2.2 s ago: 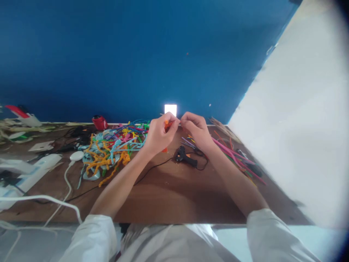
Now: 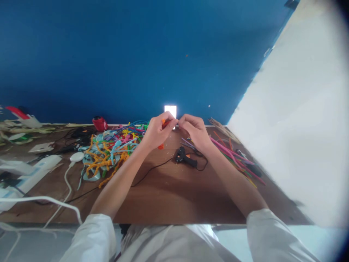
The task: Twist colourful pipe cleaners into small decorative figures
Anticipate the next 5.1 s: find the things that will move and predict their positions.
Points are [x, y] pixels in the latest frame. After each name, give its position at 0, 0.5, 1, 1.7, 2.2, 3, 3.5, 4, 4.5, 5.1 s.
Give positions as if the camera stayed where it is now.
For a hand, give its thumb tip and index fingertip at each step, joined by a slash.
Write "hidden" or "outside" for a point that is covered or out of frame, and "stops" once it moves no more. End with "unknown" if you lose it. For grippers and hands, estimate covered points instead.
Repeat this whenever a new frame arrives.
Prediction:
orange twisted pipe cleaner figure: [164, 125] [170, 123] [170, 122] [171, 118] [174, 121] [167, 120] [169, 123] [170, 123] [177, 127] [175, 125]
orange pipe cleaner: hidden hidden hidden hidden hidden hidden hidden [209, 119] [205, 107] [191, 122]
left hand: [178, 122]/[173, 127] [177, 123]/[173, 130] [175, 124]/[174, 126] [170, 111]/[171, 114] [174, 116]/[177, 123] [171, 113]/[171, 119] [174, 115]/[179, 116] [176, 118]/[178, 121] [182, 129]/[182, 130] [187, 130]/[185, 129]
right hand: [180, 123]/[183, 131] [187, 118]/[187, 123] [176, 124]/[175, 124] [176, 137]/[174, 138] [190, 131]/[187, 132] [197, 137]/[194, 138] [197, 136]/[193, 136] [210, 112]/[205, 108] [221, 101]/[218, 91] [214, 104]/[204, 95]

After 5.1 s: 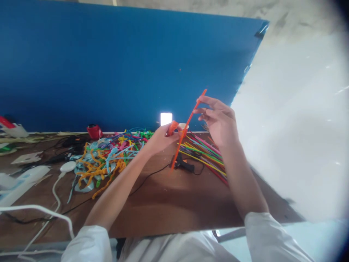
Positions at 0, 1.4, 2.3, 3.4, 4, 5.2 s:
orange twisted pipe cleaner figure: [172, 129] [162, 121] [160, 119] [157, 117] [153, 115] [152, 113]
orange pipe cleaner: [188, 125] [173, 128] [171, 132] [172, 132] [169, 130] [171, 129]
left hand: [184, 133]/[182, 133] [172, 124]/[170, 130] [168, 118]/[167, 124] [167, 118]/[166, 123] [164, 115]/[167, 117] [165, 111]/[166, 118]
right hand: [207, 108]/[198, 101] [183, 124]/[176, 125] [176, 138]/[173, 142] [172, 136]/[167, 141] [172, 136]/[169, 142] [171, 135]/[171, 139]

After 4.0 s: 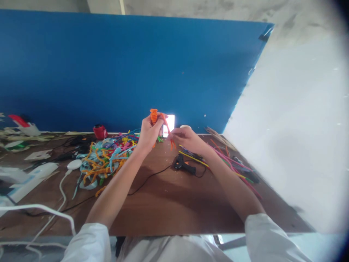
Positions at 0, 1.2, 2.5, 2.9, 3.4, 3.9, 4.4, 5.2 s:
orange twisted pipe cleaner figure: [154, 116] [153, 115] [146, 114] [146, 114] [145, 114] [145, 114] [153, 118] [159, 120]
orange pipe cleaner: [169, 131] [171, 130] [167, 130] [167, 130] [166, 130] [166, 133] [172, 136] [178, 142]
left hand: [164, 116]/[167, 119] [165, 112]/[166, 119] [160, 111]/[162, 118] [161, 111]/[162, 118] [161, 112]/[160, 118] [157, 111]/[157, 120] [167, 116]/[164, 126] [173, 120]/[168, 130]
right hand: [172, 137]/[169, 143] [171, 137]/[171, 141] [169, 138]/[170, 142] [170, 138]/[168, 141] [171, 138]/[167, 134] [170, 140]/[167, 127] [171, 138]/[166, 133] [172, 129]/[173, 137]

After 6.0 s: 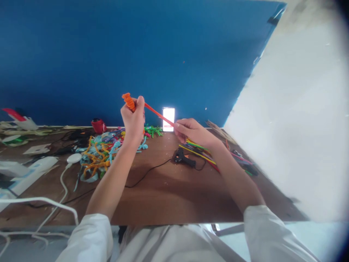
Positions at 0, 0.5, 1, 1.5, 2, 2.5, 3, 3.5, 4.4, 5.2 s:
orange twisted pipe cleaner figure: [130, 103] [132, 104] [147, 109] [149, 110] [167, 123] [179, 124] [178, 126] [176, 127] [174, 126] [174, 122]
orange pipe cleaner: [161, 116] [163, 116] [171, 126] [169, 123] [183, 109] [181, 110] [175, 114] [174, 116] [175, 120] [171, 119]
left hand: [144, 95]/[142, 109] [146, 96]/[143, 110] [160, 103]/[156, 113] [163, 106]/[160, 115] [173, 122]/[169, 118] [179, 125]/[180, 129] [184, 129]/[184, 122] [184, 128]/[180, 123] [183, 125]/[181, 128] [181, 127]/[180, 130]
right hand: [172, 126]/[178, 136] [177, 123]/[186, 135] [180, 119]/[182, 125] [171, 129]/[172, 131] [183, 113]/[185, 118] [183, 117]/[185, 120] [185, 121]/[181, 121] [187, 123]/[181, 120] [184, 131]/[181, 129] [177, 124]/[177, 126]

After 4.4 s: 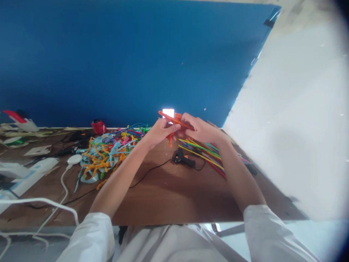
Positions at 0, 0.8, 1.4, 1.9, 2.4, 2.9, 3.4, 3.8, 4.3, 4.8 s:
orange twisted pipe cleaner figure: [174, 127] [174, 122] [176, 120] [177, 119] [177, 118] [176, 117] [178, 117] [176, 116] [175, 117] [174, 120]
orange pipe cleaner: [175, 121] [171, 119] [172, 117] [173, 115] [171, 115] [170, 115] [172, 115] [173, 116] [172, 117] [169, 118]
left hand: [183, 126]/[181, 128] [181, 128]/[180, 130] [178, 123]/[175, 133] [179, 119]/[180, 124] [181, 123]/[182, 120] [179, 120]/[178, 126] [179, 121]/[176, 126] [178, 119]/[178, 122] [178, 121]/[178, 124] [175, 114]/[174, 128]
right hand: [184, 131]/[181, 129] [177, 124]/[177, 126] [182, 120]/[181, 125] [185, 115]/[186, 123] [184, 118]/[182, 120] [184, 119]/[181, 120] [182, 120]/[180, 123] [182, 119]/[180, 122] [181, 120]/[182, 121] [178, 122]/[180, 123]

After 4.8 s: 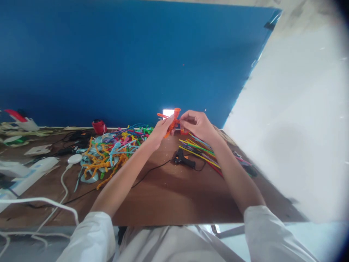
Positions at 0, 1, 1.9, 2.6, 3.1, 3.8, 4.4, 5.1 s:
orange twisted pipe cleaner figure: [174, 120] [164, 117] [167, 119] [168, 118] [170, 119] [171, 120] [172, 120] [173, 120]
left hand: [176, 114]/[175, 129] [166, 112]/[166, 121] [168, 112]/[169, 123] [169, 113]/[169, 125] [171, 113]/[170, 125] [170, 115]/[169, 122] [174, 115]/[173, 125] [177, 117]/[175, 124]
right hand: [179, 122]/[181, 123] [186, 117]/[185, 117] [181, 119]/[177, 118] [181, 118]/[177, 120] [180, 119]/[175, 120] [180, 121]/[175, 121] [178, 121]/[176, 123] [181, 119]/[178, 122]

